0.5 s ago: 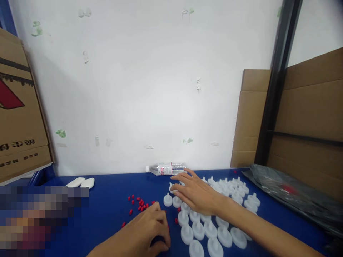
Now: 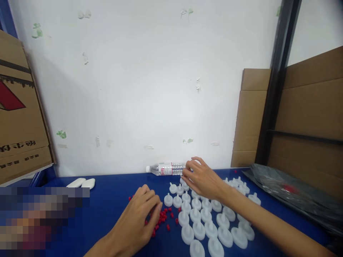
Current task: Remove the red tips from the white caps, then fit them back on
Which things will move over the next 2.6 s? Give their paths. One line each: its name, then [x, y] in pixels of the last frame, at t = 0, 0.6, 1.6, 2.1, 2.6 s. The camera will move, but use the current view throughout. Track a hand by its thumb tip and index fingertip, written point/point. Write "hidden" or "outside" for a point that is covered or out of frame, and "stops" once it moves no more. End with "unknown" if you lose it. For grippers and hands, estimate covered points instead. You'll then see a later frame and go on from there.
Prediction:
left hand: [159, 203]/[157, 218] [148, 188]/[144, 204] [140, 181]/[140, 190] unknown
right hand: [184, 176]/[185, 178] [190, 174]/[201, 181] [233, 158]/[235, 167] [230, 162]/[232, 170] [234, 163]/[234, 169]

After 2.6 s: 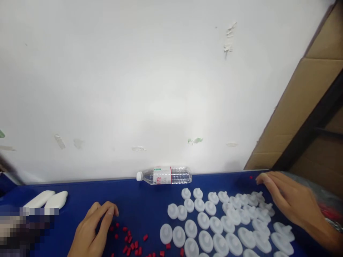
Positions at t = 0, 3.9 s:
left hand: [114, 208]/[116, 217] [119, 209]/[122, 223]

